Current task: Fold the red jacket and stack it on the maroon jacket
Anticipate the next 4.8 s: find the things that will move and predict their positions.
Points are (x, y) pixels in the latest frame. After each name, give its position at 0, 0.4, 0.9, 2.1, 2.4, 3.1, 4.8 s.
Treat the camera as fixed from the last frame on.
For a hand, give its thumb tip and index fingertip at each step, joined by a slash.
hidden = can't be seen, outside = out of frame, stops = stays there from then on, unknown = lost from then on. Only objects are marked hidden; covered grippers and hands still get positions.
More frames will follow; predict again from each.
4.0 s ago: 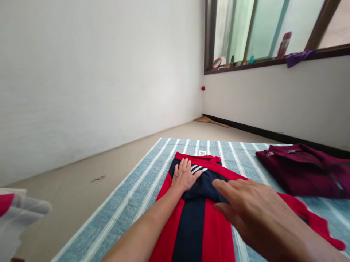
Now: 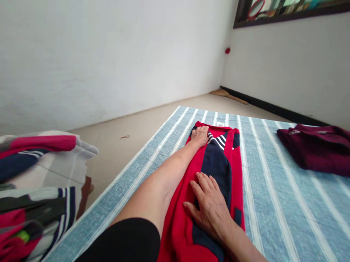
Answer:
red jacket with navy panels and white stripes: (211, 186) (210, 174) (207, 168) (211, 161) (211, 161) (208, 164) (204, 183)
right hand: (186, 202)/(190, 183) (162, 229)/(171, 200) (203, 184)/(197, 179) (217, 154)/(212, 153) (212, 158)/(209, 151) (219, 156)/(212, 147) (230, 165)/(229, 171)

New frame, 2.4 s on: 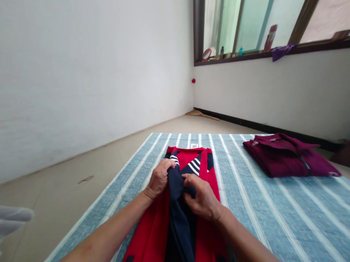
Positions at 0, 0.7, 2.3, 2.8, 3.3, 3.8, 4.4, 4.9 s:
red jacket with navy panels and white stripes: (184, 202) (183, 205) (183, 234) outside (184, 219) stops
left hand: (173, 169)/(175, 169) (183, 169)/(188, 171) unknown
right hand: (188, 194)/(183, 187) (196, 190)/(188, 179) (211, 196)/(212, 203) (206, 200)/(201, 192) (183, 224)/(186, 195) (181, 224)/(183, 196) (178, 224)/(182, 196) unknown

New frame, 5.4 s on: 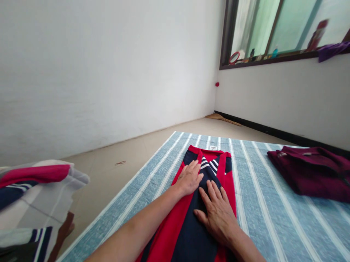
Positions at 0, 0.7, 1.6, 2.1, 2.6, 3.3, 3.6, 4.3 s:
left hand: (202, 174)/(202, 165) (195, 193)/(192, 177) (192, 192)/(190, 178) (194, 193)/(191, 178) (194, 193)/(191, 178) (185, 186)/(189, 179) (185, 187)/(191, 179) (163, 221)/(165, 209)

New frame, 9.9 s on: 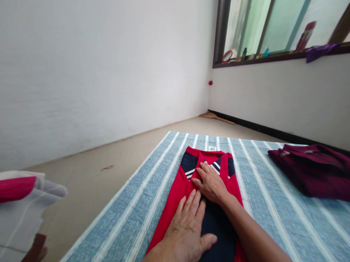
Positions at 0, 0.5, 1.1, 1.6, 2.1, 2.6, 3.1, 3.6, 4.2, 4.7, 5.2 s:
red jacket with navy panels and white stripes: (202, 201) (202, 201) (202, 201) (202, 201) (196, 196) stops
left hand: (212, 238)/(207, 201) (213, 238)/(207, 201) (213, 237)/(206, 200) (207, 233)/(205, 202) (205, 152)/(203, 149) (203, 149)/(201, 146) unknown

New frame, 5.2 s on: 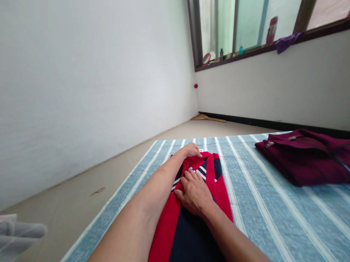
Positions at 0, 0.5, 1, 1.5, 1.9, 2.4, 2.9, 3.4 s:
left hand: (203, 154)/(200, 154) (207, 155)/(204, 154) (209, 153)/(207, 151) (210, 152)/(208, 150) (205, 151)/(203, 151) (196, 162)/(193, 157) (189, 152)/(187, 149) (192, 156)/(190, 154)
right hand: (176, 190)/(180, 180) (176, 190)/(179, 176) (177, 186)/(178, 172) (177, 186)/(177, 172) (176, 190)/(178, 174) (175, 191)/(178, 177) (175, 190)/(180, 183) (176, 190)/(180, 182)

